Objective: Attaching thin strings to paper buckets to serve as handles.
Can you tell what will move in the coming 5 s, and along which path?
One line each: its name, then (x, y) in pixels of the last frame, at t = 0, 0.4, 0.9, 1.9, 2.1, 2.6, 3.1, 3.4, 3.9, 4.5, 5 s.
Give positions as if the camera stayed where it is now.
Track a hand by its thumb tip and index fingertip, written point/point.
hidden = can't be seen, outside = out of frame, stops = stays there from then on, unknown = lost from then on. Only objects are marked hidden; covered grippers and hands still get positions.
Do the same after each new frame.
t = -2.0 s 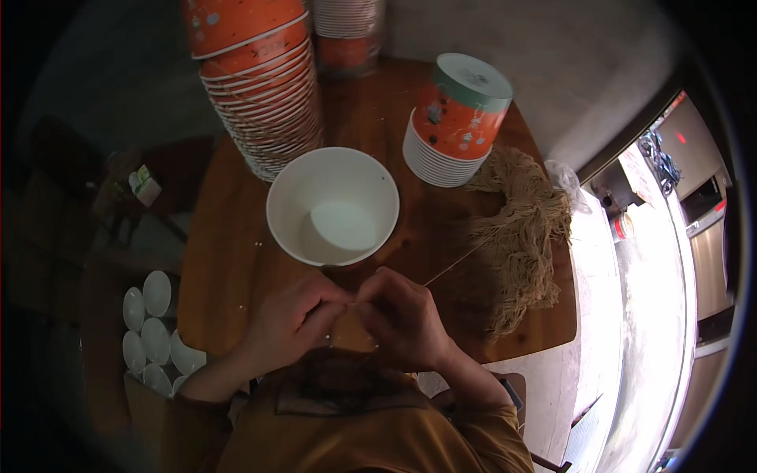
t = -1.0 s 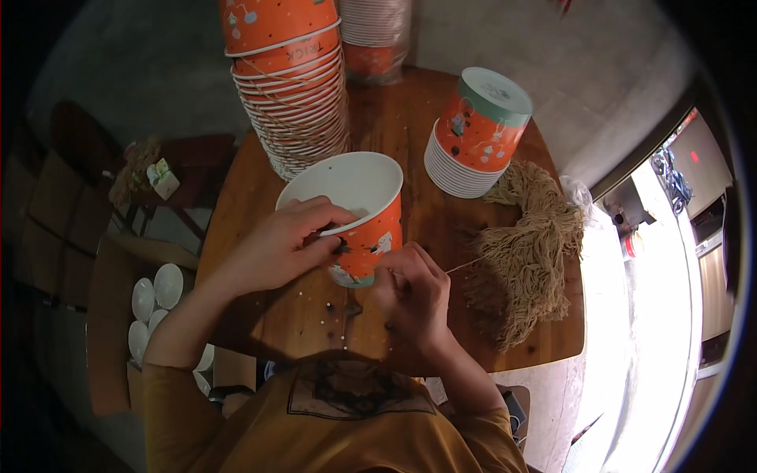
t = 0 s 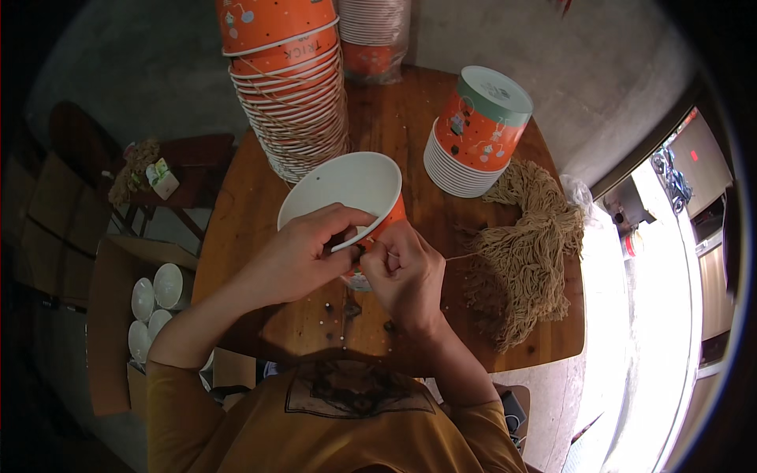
orange paper bucket with white interior: (350, 210) (340, 213) (346, 214) (360, 238) (371, 236) (379, 239) (385, 240) stops
thin tan string: (453, 258) (452, 263) (462, 264) (398, 263) (408, 258) (448, 273) (457, 244) (454, 250) (445, 252) (440, 272) (435, 272)
left hand: (349, 251)/(370, 226) (369, 245)/(373, 248) (379, 229)/(380, 232) (410, 274)/(420, 273) (419, 273)/(428, 270) (434, 280)/(434, 285) (439, 276)/(441, 279) (439, 272)/(440, 274) (430, 268)/(434, 260) (430, 273)/(431, 260) (435, 279)/(446, 264)
right hand: (374, 252)/(387, 251) (380, 255)/(389, 259) (393, 257)/(406, 247) (406, 245)/(390, 236) (410, 218)/(394, 224) (435, 217)/(425, 221) (452, 273)/(455, 266) (441, 283)/(452, 281) (436, 294)/(436, 280) (438, 286)/(455, 253) (443, 284)/(449, 281)

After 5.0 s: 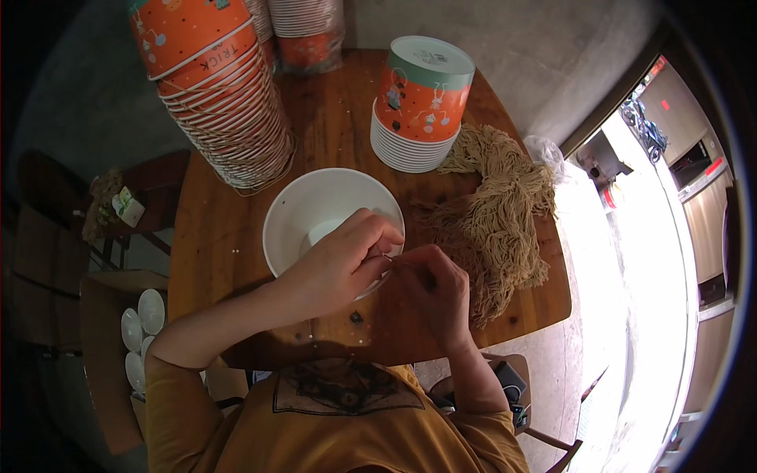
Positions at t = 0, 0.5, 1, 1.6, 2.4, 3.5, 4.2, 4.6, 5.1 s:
left hand: (387, 264)/(395, 247) (380, 264)/(383, 256) (366, 254)/(381, 238) (378, 271)/(396, 240) (377, 265)/(381, 258) (379, 261)/(380, 230) (372, 269)/(379, 251) (370, 268)/(373, 263) (377, 264)/(375, 261)

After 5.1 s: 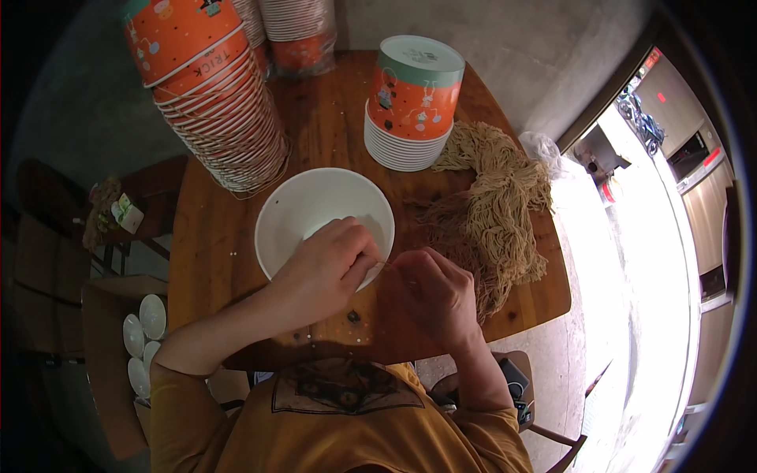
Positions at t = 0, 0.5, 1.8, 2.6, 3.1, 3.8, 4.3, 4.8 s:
orange paper bucket with white interior: (324, 232) (328, 241) (318, 222) (301, 225) (302, 218) stops
thin tan string: (384, 264) (387, 276) (314, 254) (355, 189) (353, 184) (365, 187) (372, 179) (364, 181)
left hand: (372, 262)/(369, 259) (350, 305)/(340, 290) (298, 291)/(298, 277) (243, 236)/(249, 227) (370, 269)/(370, 247) (396, 248)/(393, 241) (357, 242)/(352, 249) (371, 233)/(363, 224)
right hand: (396, 279)/(400, 268) (421, 278)/(419, 269) (331, 228)/(339, 223) (435, 171)/(421, 173) (407, 159)/(400, 161) (411, 162)/(424, 185) (432, 168)/(427, 163) (388, 225)/(383, 207)

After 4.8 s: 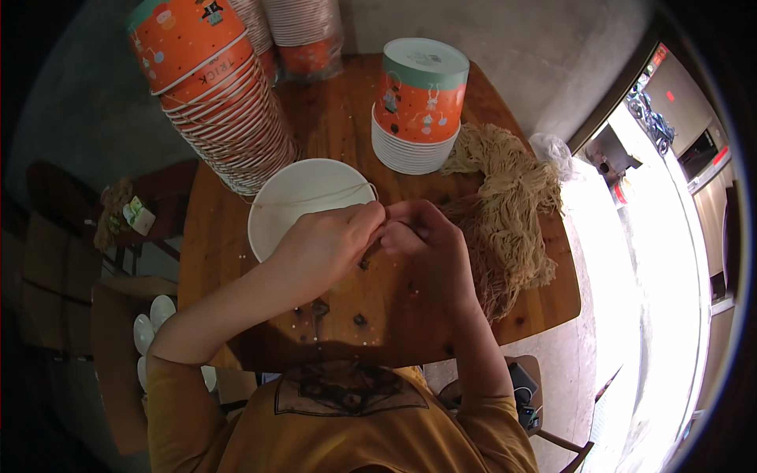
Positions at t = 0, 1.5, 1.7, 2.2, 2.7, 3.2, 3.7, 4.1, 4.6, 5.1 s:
orange paper bucket with white interior: (313, 219) (286, 216) (284, 215) (284, 214) (288, 218) (289, 218) (299, 227) (308, 228) (310, 233) (317, 233)
thin tan string: (368, 186) (319, 170) (317, 167) (317, 166) (322, 174) (332, 182) (346, 202) (354, 202) (359, 207) (372, 224)
left hand: (376, 237)/(367, 228) (317, 247)/(314, 238) (316, 245)/(315, 239) (315, 247)/(311, 237) (317, 258)/(312, 221) (321, 262)/(326, 241) (346, 255)/(339, 250) (345, 243)/(345, 240) (364, 250)/(369, 245) (384, 259)/(386, 261)
right hand: (392, 229)/(387, 211) (334, 248)/(341, 245) (332, 247)/(338, 241) (333, 247)/(341, 242) (338, 239)/(343, 236) (340, 245)/(347, 241) (359, 265)/(367, 258) (363, 254)/(367, 245) (371, 238)/(373, 231) (380, 216)/(380, 210)

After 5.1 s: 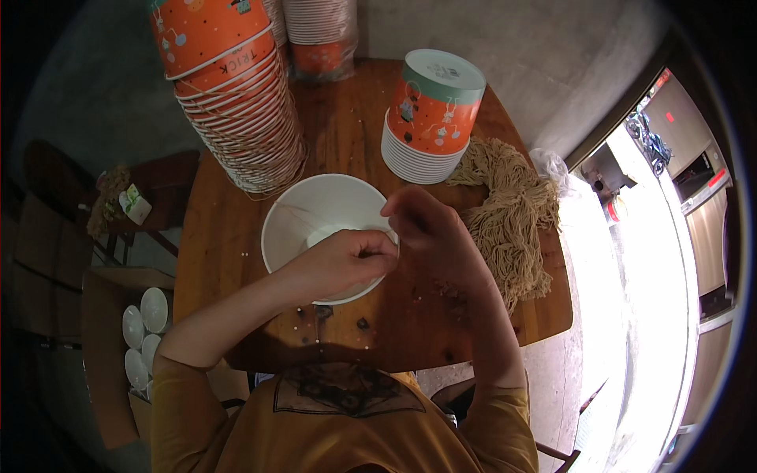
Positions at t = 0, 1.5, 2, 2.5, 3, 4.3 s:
thin tan string: (384, 231) (387, 262) (387, 262) (390, 264) (388, 264) (394, 262)
left hand: (395, 266)/(395, 268) (380, 266)/(384, 252) (387, 270)/(390, 261) (379, 269)/(375, 263) (379, 270)/(374, 265) (384, 272)/(386, 248)
right hand: (393, 223)/(392, 217) (396, 272)/(402, 264) (395, 271)/(406, 266) (394, 274)/(405, 269) (392, 278)/(404, 274) (396, 274)/(405, 267)

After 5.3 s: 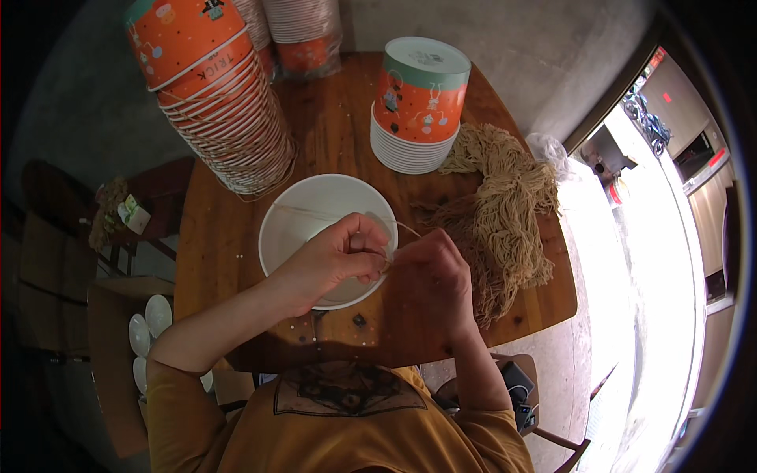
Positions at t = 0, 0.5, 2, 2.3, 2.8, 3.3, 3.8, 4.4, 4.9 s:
thin tan string: (397, 226) (390, 244) (394, 252) (392, 255) (391, 255) (395, 259) (396, 260) (387, 272) (395, 266)
left hand: (379, 261)/(381, 245) (382, 258)/(381, 243) (390, 282)/(396, 253) (379, 280)/(387, 258) (375, 285)/(374, 275) (374, 280)/(376, 275) (377, 278)/(374, 270) (380, 278)/(375, 260) (378, 278)/(383, 270)
right hand: (404, 268)/(406, 256) (411, 279)/(394, 260) (405, 275)/(405, 264) (401, 278)/(404, 270) (402, 284)/(404, 274) (403, 292)/(406, 280) (404, 291)/(408, 282) (388, 293)/(399, 272) (397, 288)/(406, 279)

